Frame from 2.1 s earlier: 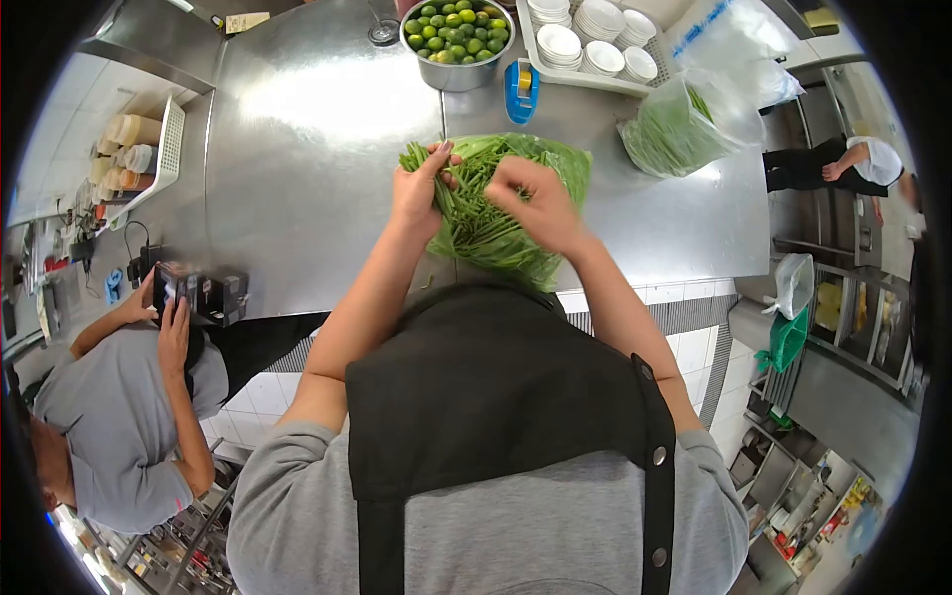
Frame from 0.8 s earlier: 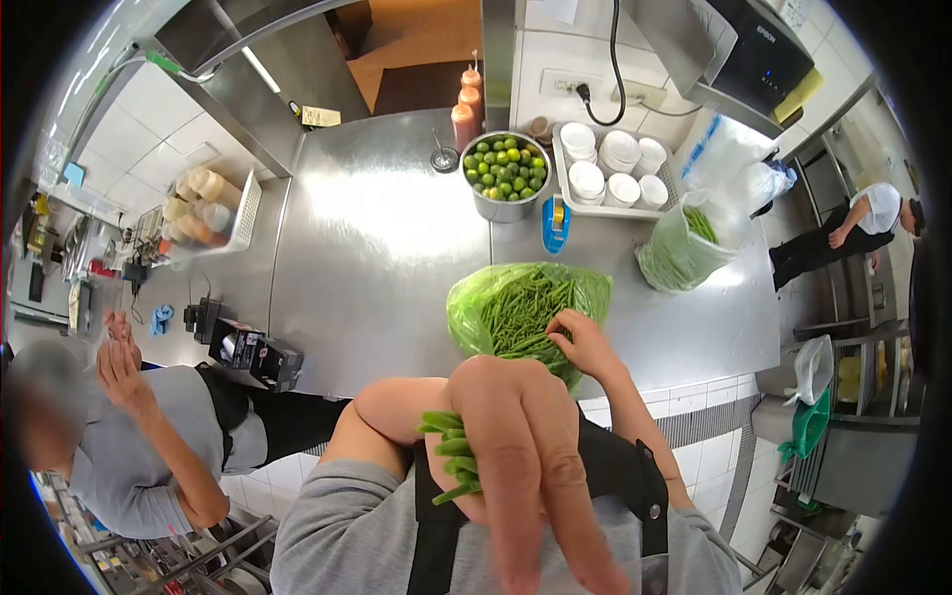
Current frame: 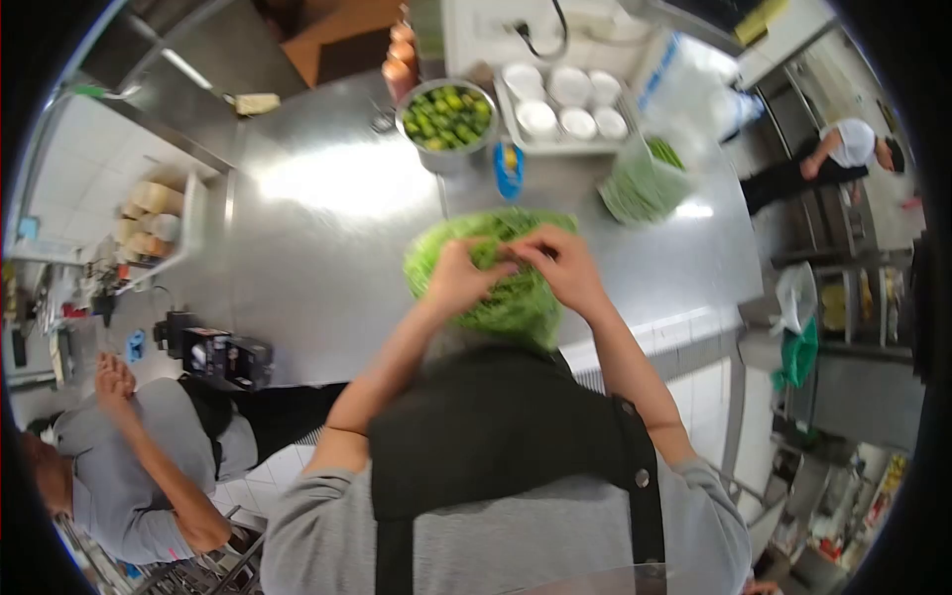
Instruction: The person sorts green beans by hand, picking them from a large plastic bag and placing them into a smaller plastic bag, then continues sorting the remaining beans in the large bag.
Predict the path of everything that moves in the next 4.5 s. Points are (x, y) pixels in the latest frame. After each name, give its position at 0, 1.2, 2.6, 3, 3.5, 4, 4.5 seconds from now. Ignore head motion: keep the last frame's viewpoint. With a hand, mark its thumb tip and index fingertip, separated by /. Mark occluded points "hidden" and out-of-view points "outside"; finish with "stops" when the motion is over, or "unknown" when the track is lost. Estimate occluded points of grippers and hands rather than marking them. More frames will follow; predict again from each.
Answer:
bunch of green beans: (482, 257) (446, 252) (464, 264) (455, 276) (457, 264) (474, 257) (471, 262)
left hand: (516, 269)/(510, 255) (466, 224)/(460, 225) (478, 238)/(487, 234) (461, 239)/(462, 247) (476, 245)/(483, 241) (508, 262)/(501, 260) (509, 270)/(500, 268)
right hand: (521, 252)/(517, 249) (502, 261)/(503, 265) (520, 272)/(521, 284) (519, 280)/(518, 275) (521, 258)/(523, 255) (509, 262)/(516, 258) (530, 265)/(535, 263)

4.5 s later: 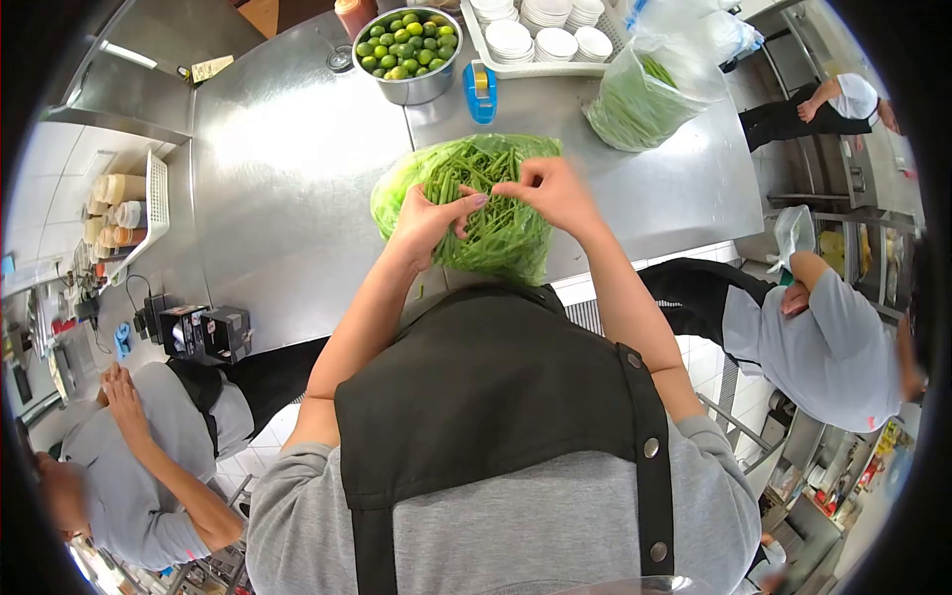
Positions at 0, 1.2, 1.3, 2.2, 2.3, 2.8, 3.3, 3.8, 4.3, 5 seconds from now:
bunch of green beans: (439, 195) (386, 204) (384, 203) (447, 183) (444, 178) (432, 183) (424, 207) (433, 229) (449, 186) (470, 196)
left hand: (484, 200)/(473, 198) (378, 160)/(382, 163) (374, 159)/(379, 160) (459, 141)/(457, 136) (460, 141)/(457, 138) (449, 153)/(447, 155) (421, 164)/(426, 167) (438, 177)/(442, 178) (489, 178)/(492, 173) (511, 205)/(500, 206)
right hand: (509, 194)/(515, 192) (767, 211)/(773, 205) (806, 245)/(816, 245) (483, 227)/(494, 214) (483, 215)/(494, 209) (471, 273)/(474, 267) (516, 217)/(513, 207) (477, 249)/(473, 238) (516, 172)/(518, 153) (523, 173)/(530, 172)

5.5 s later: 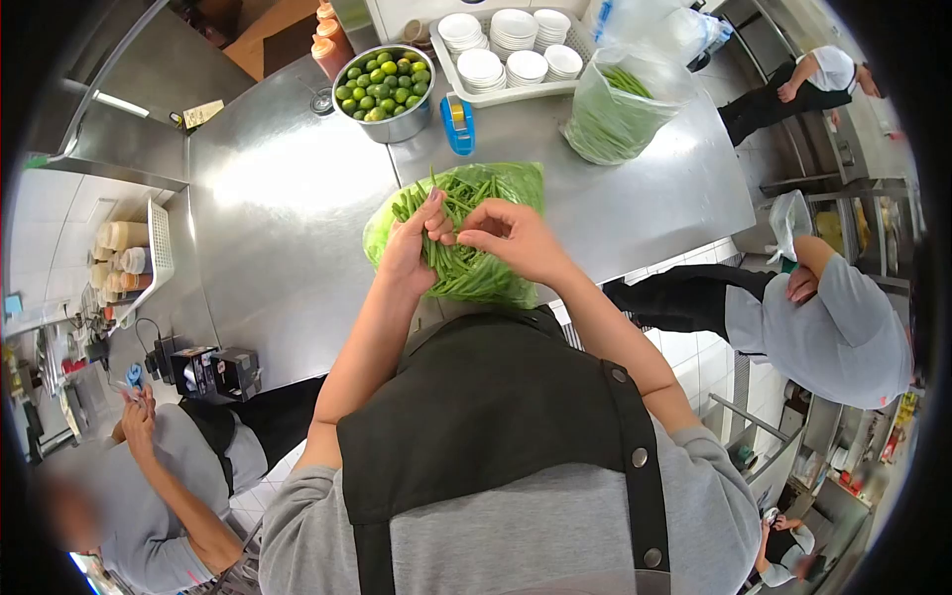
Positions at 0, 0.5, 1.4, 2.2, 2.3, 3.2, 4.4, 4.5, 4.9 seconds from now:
bunch of green beans: (427, 228) (429, 245) (406, 259) (457, 258) (477, 265) (437, 212) (424, 208) (419, 221) (387, 235)
left hand: (432, 190)/(441, 196) (430, 211)/(437, 212) (411, 220)/(407, 232) (473, 213)/(480, 212) (501, 230)/(506, 230) (471, 205)/(478, 207) (440, 181)/(440, 189) (424, 184)/(429, 195) (402, 215)/(405, 213)
right hand: (466, 242)/(468, 235) (502, 197)/(497, 198) (750, 186)/(754, 174) (796, 214)/(777, 196) (613, 186)/(615, 178) (471, 253)/(490, 242) (442, 282)/(450, 275) (428, 318)/(440, 311) (468, 232)/(470, 226)

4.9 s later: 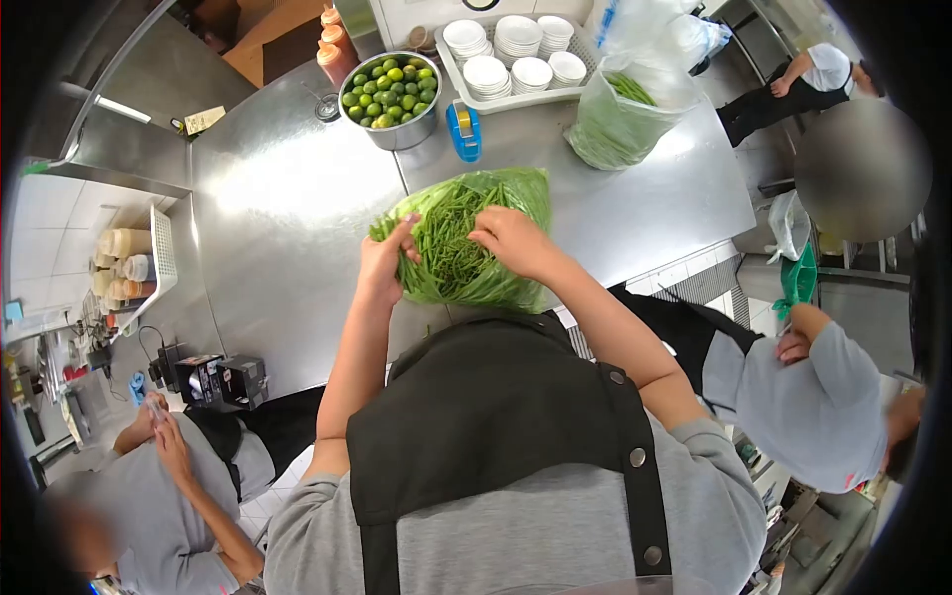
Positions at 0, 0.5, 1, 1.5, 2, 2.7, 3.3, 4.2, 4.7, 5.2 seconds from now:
bunch of green beans: (397, 242) (416, 230) (408, 229) (435, 240) (408, 219) (372, 241) (411, 305) (427, 232) (383, 237) (372, 225)
left hand: (412, 223)/(415, 220) (429, 232)/(413, 227) (421, 237)/(407, 237) (477, 247)/(466, 239) (428, 193)/(438, 196) (357, 202)/(360, 211) (432, 280)/(430, 280) (464, 230)/(455, 226) (376, 202)/(389, 203) (351, 188)/(364, 191)
right hand: (478, 239)/(480, 233) (497, 255)/(497, 247) (501, 251)/(500, 246) (466, 219)/(468, 220) (481, 199)/(466, 205) (459, 244)/(459, 241) (421, 253)/(414, 251) (461, 220)/(463, 212) (462, 249)/(454, 236) (468, 180)/(461, 179)

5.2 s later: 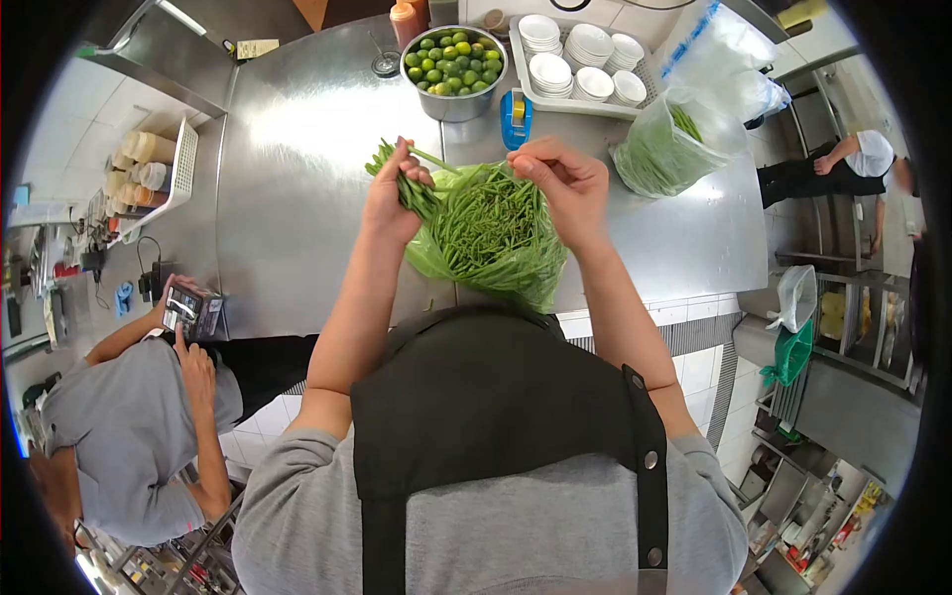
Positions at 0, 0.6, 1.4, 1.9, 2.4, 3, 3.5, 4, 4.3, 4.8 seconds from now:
bunch of green beans: (408, 184) (424, 200) (454, 197) (430, 194) (416, 192) (410, 203) (468, 173) (465, 186) (428, 186) (420, 179)
left hand: (396, 142)/(408, 149) (455, 203)/(448, 197) (488, 193)/(490, 190) (444, 169)/(452, 168) (414, 164)/(428, 161) (436, 194)/(433, 195) (477, 174)/(463, 163) (492, 202)/(478, 198) (461, 169)/(450, 172) (433, 152)/(426, 160)
right hand: (520, 163)/(515, 160) (476, 192)/(476, 185) (506, 183)/(500, 190) (524, 214)/(517, 215) (474, 231)/(477, 235) (530, 183)/(525, 191) (534, 206)/(529, 212) (502, 193)/(503, 181) (512, 224)/(511, 222) (489, 201)/(490, 205)

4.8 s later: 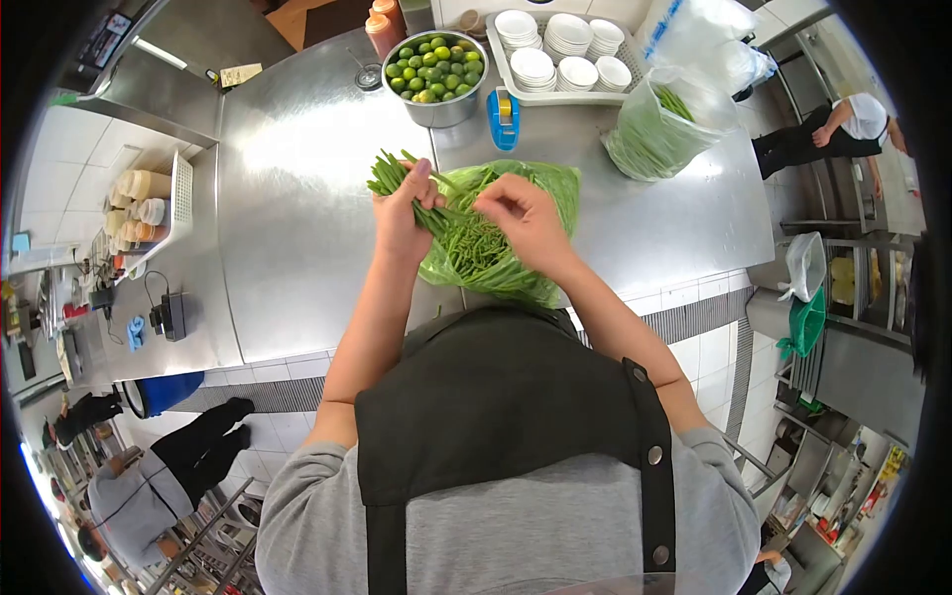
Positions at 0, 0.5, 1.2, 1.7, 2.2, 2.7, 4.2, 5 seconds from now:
bunch of green beans: (411, 190) (420, 206) (433, 208) (456, 220) (453, 198) (464, 212) (419, 213) (422, 204)
left hand: (420, 163)/(415, 171) (445, 197)/(439, 196) (453, 219)/(448, 211) (480, 236)/(470, 230) (488, 208)/(476, 200) (493, 230)/(477, 228) (446, 193)/(437, 198) (450, 199)/(446, 202)
right hand: (482, 205)/(483, 208) (506, 231)/(500, 219) (504, 220)/(501, 211) (504, 192)/(509, 197) (490, 188)/(495, 186) (499, 199)/(498, 197) (492, 224)/(491, 222) (507, 264)/(505, 251)

